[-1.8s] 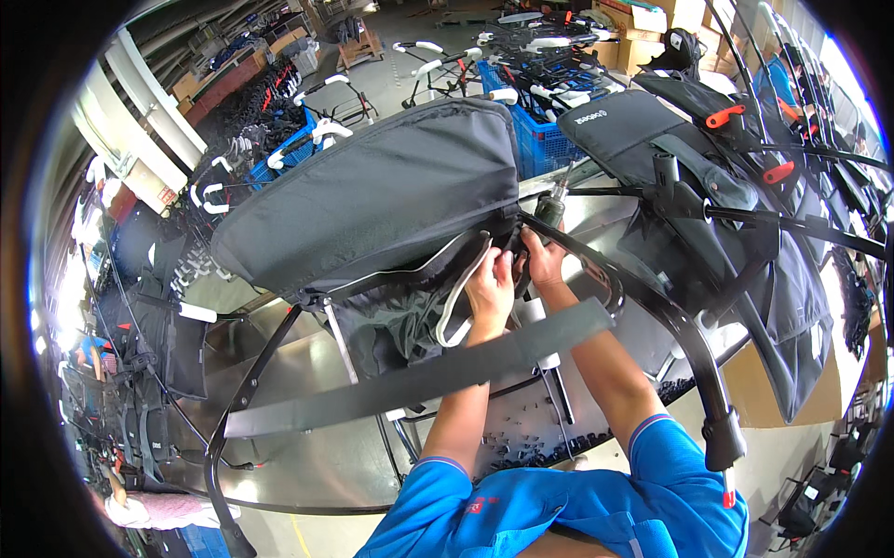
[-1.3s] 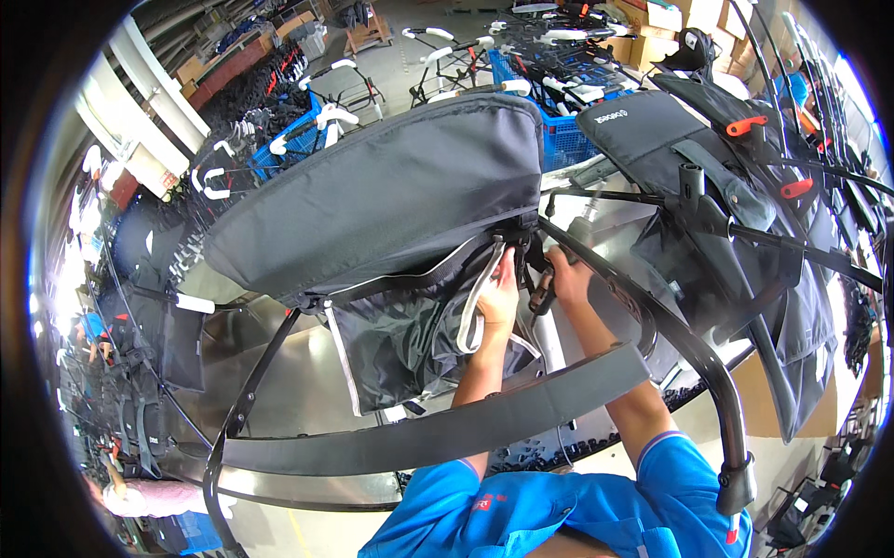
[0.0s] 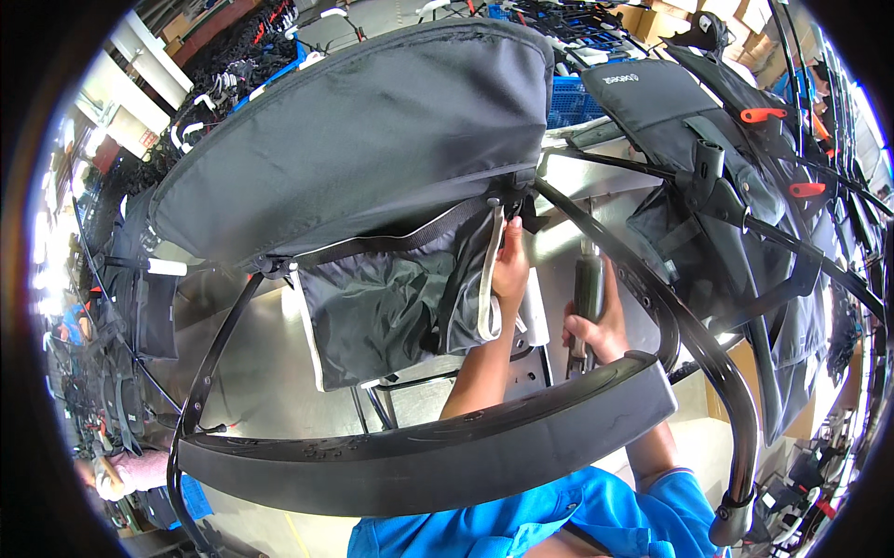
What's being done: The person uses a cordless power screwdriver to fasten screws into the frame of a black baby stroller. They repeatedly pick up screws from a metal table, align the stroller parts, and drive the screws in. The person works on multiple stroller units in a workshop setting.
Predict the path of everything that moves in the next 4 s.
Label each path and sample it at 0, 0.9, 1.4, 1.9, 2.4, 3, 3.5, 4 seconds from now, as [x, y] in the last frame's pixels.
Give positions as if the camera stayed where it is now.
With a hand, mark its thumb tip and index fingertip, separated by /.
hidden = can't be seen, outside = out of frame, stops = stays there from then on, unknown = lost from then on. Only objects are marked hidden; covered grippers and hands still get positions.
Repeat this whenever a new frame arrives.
dark green power screwdriver: [588, 290] [563, 189] [545, 206] [575, 279] [549, 298] [543, 293] [544, 283] [610, 404]
black stroller with canopy and basket: [391, 244] [395, 236] [394, 239] [393, 233] [391, 231] [392, 229] [404, 259] [401, 266]
left hand: [519, 223]/[509, 221] [519, 227]/[512, 221] [519, 228]/[511, 223] [508, 216]/[497, 211] [508, 214]/[500, 210] [506, 211]/[499, 211] [506, 194]/[497, 187] [541, 418]/[544, 416]
right hand: [568, 318]/[597, 254] [538, 200]/[576, 173] [527, 215]/[554, 180] [556, 312]/[590, 231] [530, 340]/[552, 254] [524, 329]/[551, 244] [513, 306]/[544, 225] [589, 416]/[619, 362]

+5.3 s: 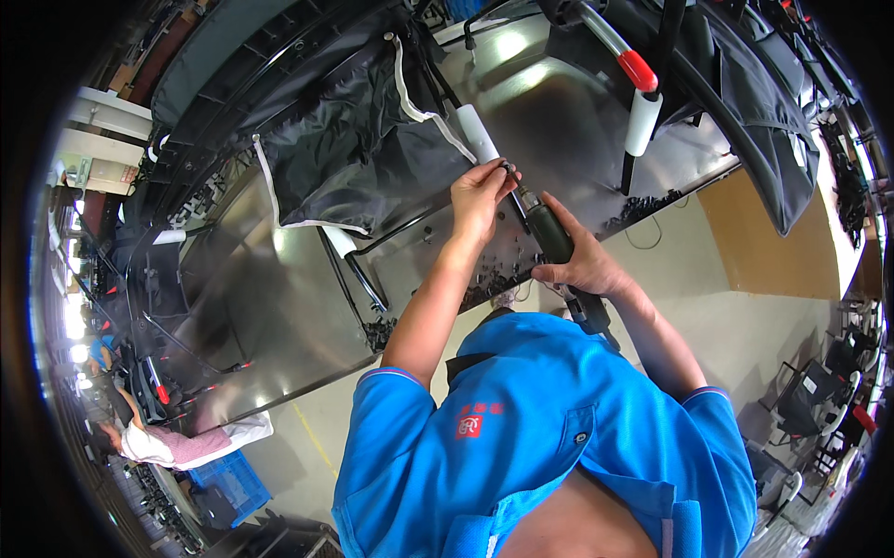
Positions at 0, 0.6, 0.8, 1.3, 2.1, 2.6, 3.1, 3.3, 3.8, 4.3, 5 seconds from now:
dark green power screwdriver: [555, 244] [549, 222] [540, 207] [529, 174] [538, 160] [551, 165] [556, 170] [562, 166] [503, 133] [512, 167] [477, 123]
black stroller with canopy and basket: [314, 91] [314, 91] [314, 91] [335, 99] [329, 96] [333, 81] [321, 77] [327, 76] [334, 93] [335, 92] [323, 94]
small black screw: [513, 174] [513, 147] [506, 131] [507, 96] [521, 86] [536, 88] [542, 95] [548, 93] hidden hidden hidden
left hand: [501, 168]/[506, 160] [511, 148]/[515, 140] [507, 136]/[508, 125] [431, 62]/[447, 61] [406, 74]/[417, 68] [440, 66]/[427, 61] [442, 63]/[438, 67] [448, 57]/[438, 54] [432, 97]/[424, 91] [427, 95]/[415, 89] [423, 80]/[416, 79]
right hand: [536, 276]/[548, 196] [531, 258]/[546, 173] [523, 241]/[533, 181] [508, 199]/[541, 136] [515, 171]/[551, 126] [528, 176]/[562, 132] [537, 185]/[569, 139] [539, 181]/[573, 137] [487, 149]/[497, 95] [459, 139]/[468, 89] [455, 133]/[463, 81]

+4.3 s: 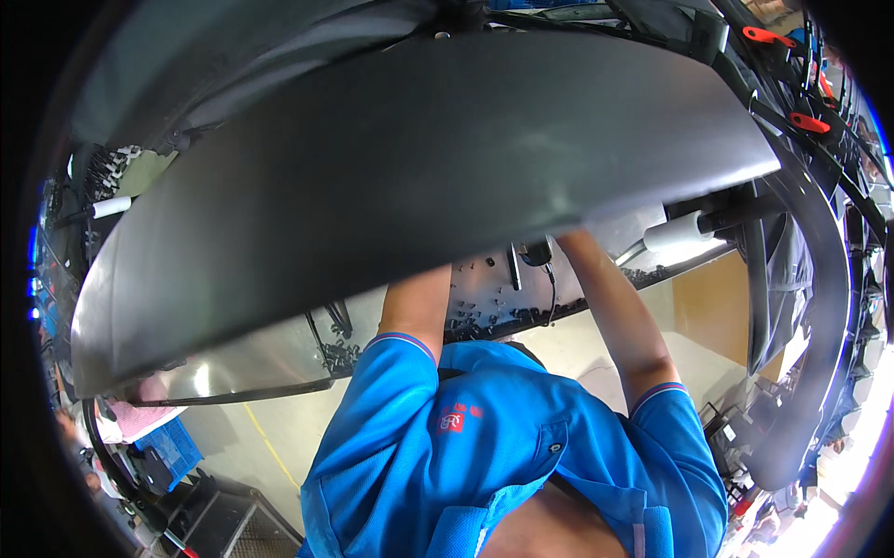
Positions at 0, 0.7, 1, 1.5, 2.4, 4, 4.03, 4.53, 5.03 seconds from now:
dark green power screwdriver: [535, 251] [508, 179] [495, 156] [560, 257] [552, 374] [478, 418] [472, 417] [381, 397] [395, 390]
black stroller with canopy and basket: [335, 91] [321, 105] [309, 101] [334, 240] [334, 240] [334, 240] [334, 240] [334, 240] [335, 60]
small black screw: hidden hidden hidden hidden [504, 330] [417, 365] [406, 361] [312, 333] [350, 314]
left hand: [442, 99]/[430, 87] [446, 84]/[437, 78] [454, 68]/[447, 64] [494, 287]/[497, 272] [505, 323]/[503, 328] [404, 356]/[400, 345] [399, 352]/[397, 342] [305, 327]/[263, 288] [364, 158]/[332, 121]
right hand: [484, 200]/[508, 129] [479, 187]/[504, 115] [466, 181]/[499, 102] [534, 275]/[564, 211] [548, 397]/[540, 345] [472, 439]/[455, 380] [468, 439]/[450, 377] [369, 423]/[367, 342] [371, 413]/[407, 331]

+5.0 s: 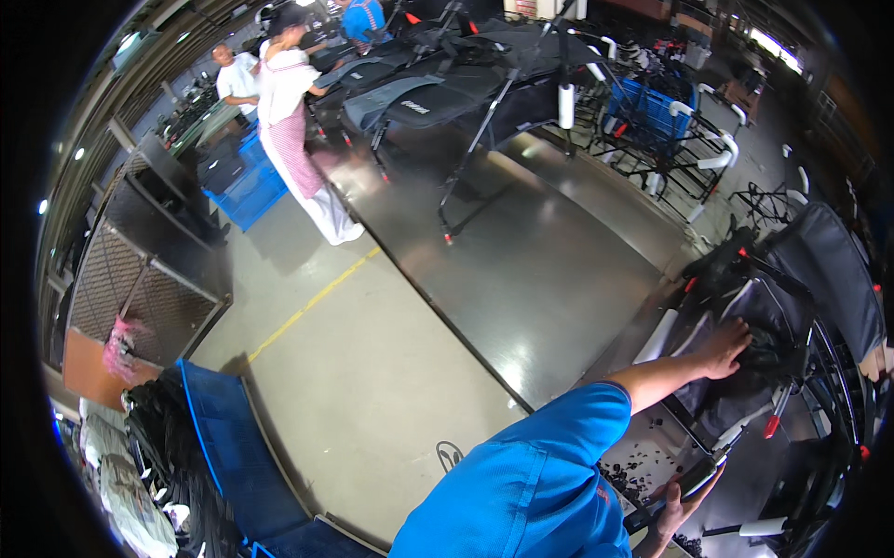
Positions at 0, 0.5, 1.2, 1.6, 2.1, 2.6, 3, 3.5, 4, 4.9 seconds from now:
dark green power screwdriver: [687, 483] [693, 470] [696, 454] [697, 463] [691, 451] [690, 451] [693, 454] [692, 449] [697, 408] [709, 344]
black stroller with canopy and basket: [796, 332] [793, 326] [779, 309] [785, 327] stops
small black screw: [743, 431] hidden hidden [747, 408] [737, 396] [733, 395] [738, 401] [732, 396] hidden hidden
left hand: [737, 366]/[750, 335] [735, 336]/[741, 324] [738, 293]/[720, 266] [743, 304]/[733, 288] [741, 280]/[737, 274] [738, 301]/[742, 290] [743, 294]/[739, 289] [738, 289]/[738, 279] [742, 298]/[744, 284] [742, 300]/[737, 286]
right hand: [675, 482]/[722, 462] [680, 466]/[724, 450] [673, 458]/[721, 446] [681, 461]/[726, 445] [672, 454]/[717, 433] [671, 452]/[716, 431] [675, 457]/[718, 436] [677, 450]/[717, 432] [677, 412]/[724, 384] [692, 338]/[728, 325]

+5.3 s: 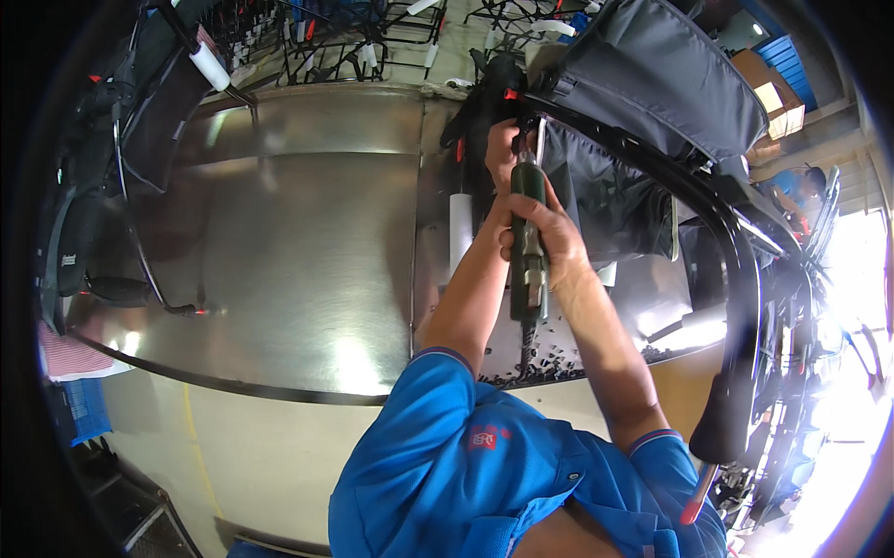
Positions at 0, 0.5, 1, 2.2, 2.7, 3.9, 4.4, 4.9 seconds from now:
dark green power screwdriver: [528, 216] [584, 343] [605, 382] [581, 410] [582, 386] [594, 369] [577, 364] [571, 367]
black stroller with canopy and basket: [615, 153] [654, 226] [654, 226] [654, 226] [654, 226] [615, 149] stops
small black screw: hidden hidden hidden hidden [547, 310] [602, 296] [580, 286] [572, 296]
left hand: [533, 133]/[517, 130] [516, 254]/[506, 231] [518, 334]/[517, 329] [493, 353]/[486, 344] [538, 309]/[538, 301] [485, 137]/[466, 132] [489, 136]/[478, 130] [499, 159]/[495, 146]
right hand: [511, 207]/[524, 168] [554, 322]/[580, 259] [592, 389]/[612, 354] [573, 430]/[581, 380] [566, 413]/[586, 350] [577, 387]/[609, 330] [561, 385]/[593, 327] [551, 389]/[583, 333]

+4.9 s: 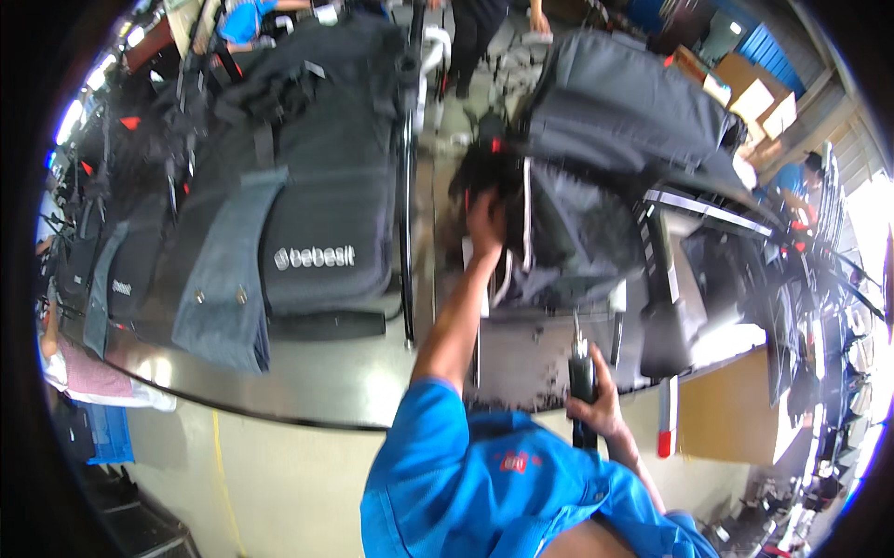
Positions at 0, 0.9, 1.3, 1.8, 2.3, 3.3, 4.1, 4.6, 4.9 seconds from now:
dark green power screwdriver: [583, 382] [574, 376] [576, 381] [569, 378] [549, 357] [507, 269] [499, 258] [503, 256] [556, 310]
small black screw: [576, 315] [561, 305] [561, 313] [548, 309] [525, 288] hidden hidden hidden hidden
left hand: [499, 202]/[494, 192] [499, 194]/[495, 187] [497, 196]/[494, 190] [510, 198]/[500, 188] [502, 198]/[495, 187] [513, 195]/[500, 183] [519, 202]/[503, 196] [506, 213]/[495, 196] [490, 211]/[473, 191]
right hand: [564, 404]/[591, 349] [560, 397]/[579, 338] [562, 403]/[582, 341] [554, 400]/[570, 341] [536, 381]/[550, 313] [487, 277]/[514, 235] [486, 262]/[509, 231] [480, 263]/[507, 222] [545, 341]/[561, 284]

